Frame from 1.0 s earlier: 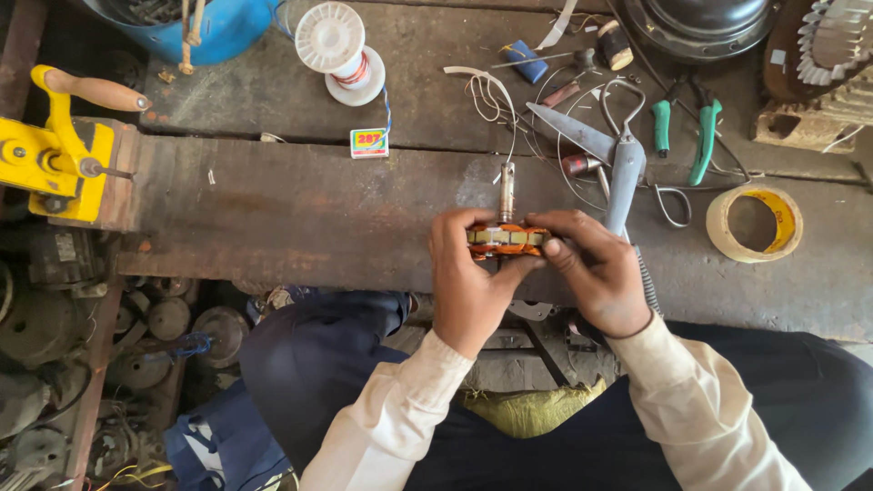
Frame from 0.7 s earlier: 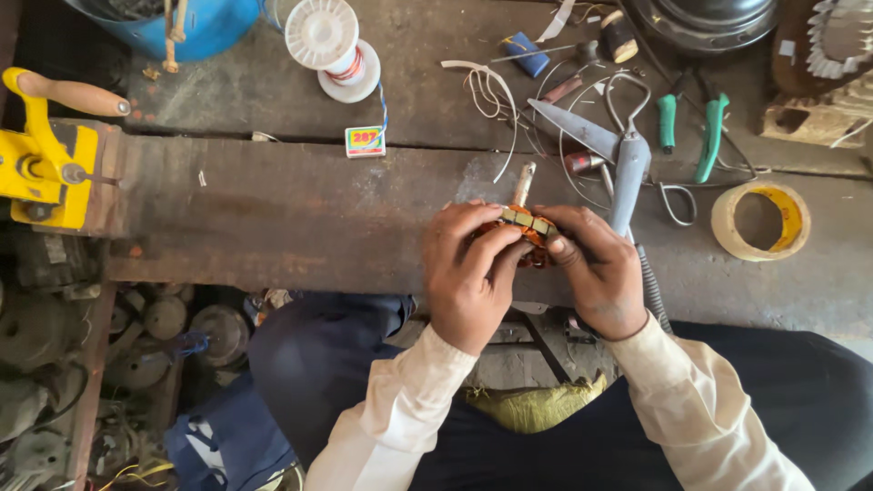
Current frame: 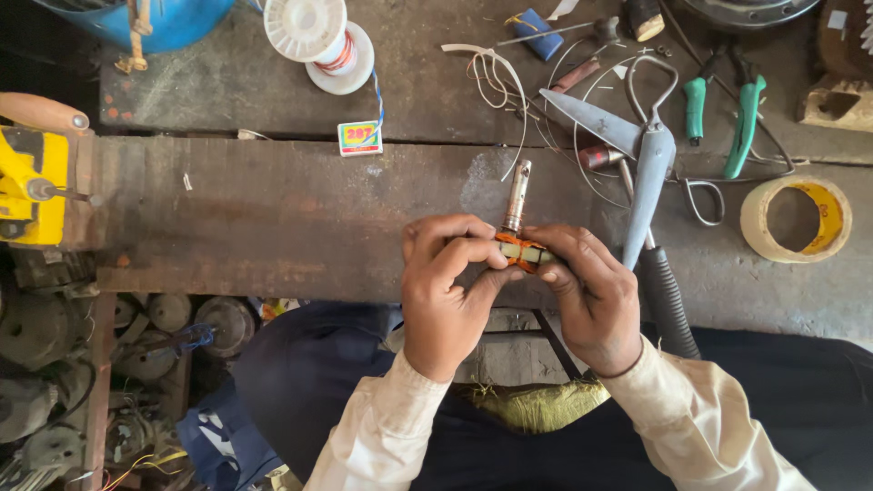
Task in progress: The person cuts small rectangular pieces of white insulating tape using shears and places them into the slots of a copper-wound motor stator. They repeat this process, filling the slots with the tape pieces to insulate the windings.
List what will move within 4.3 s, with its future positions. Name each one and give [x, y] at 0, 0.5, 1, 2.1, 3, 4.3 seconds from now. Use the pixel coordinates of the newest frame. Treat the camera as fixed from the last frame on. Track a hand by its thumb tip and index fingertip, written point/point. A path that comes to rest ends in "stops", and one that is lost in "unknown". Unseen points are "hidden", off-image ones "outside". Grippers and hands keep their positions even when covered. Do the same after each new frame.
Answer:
copper-wound motor stator: [507, 250] [508, 250] [506, 247] [516, 247] [523, 252] [476, 229]
left hand: [520, 269]/[495, 258] [516, 267]/[497, 257] [520, 266]/[497, 256] [513, 259]/[509, 261] [512, 260]/[510, 265] [499, 215]/[465, 184]
right hand: [543, 259]/[537, 231] [538, 259]/[532, 231] [539, 261]/[530, 227] [547, 261]/[555, 224] [554, 270]/[549, 263] [603, 224]/[581, 171]

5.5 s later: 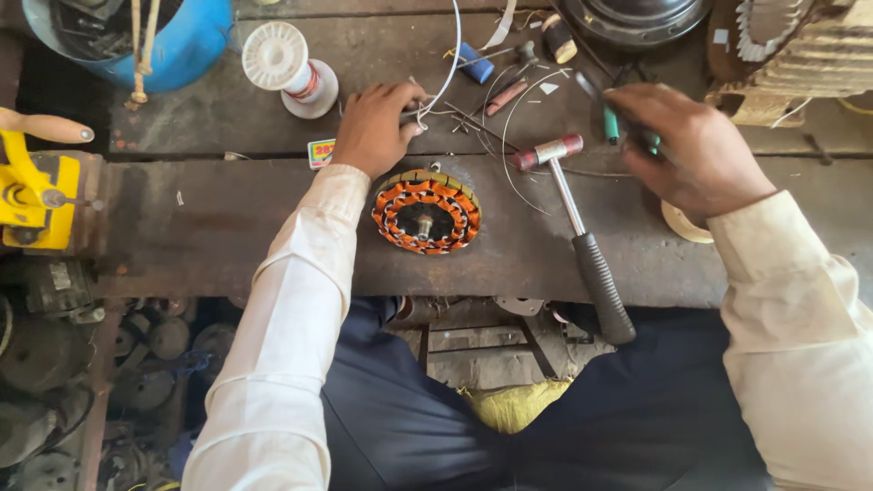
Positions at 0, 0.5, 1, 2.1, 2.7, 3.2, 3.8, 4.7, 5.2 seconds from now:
large metal shears: [621, 113] [651, 109] [534, 194] [651, 179] [536, 252] [537, 249] [538, 248] stops
long white insulating tape strip: [456, 48] [417, 16] [534, 117] [498, 113] [518, 113] [520, 141] [494, 104] [522, 89] [522, 89]
left hand: [417, 130]/[419, 103] [407, 65]/[406, 40] [564, 200]/[547, 159] [496, 194]/[496, 174] [480, 179]/[476, 161] stops
right hand: [629, 154]/[615, 90] [646, 146]/[621, 72] [542, 300]/[541, 224] [587, 239]/[612, 184] [522, 345]/[528, 255] [528, 332]/[526, 253] [528, 324]/[528, 252] [535, 334]/[528, 250] [535, 337]/[527, 251]

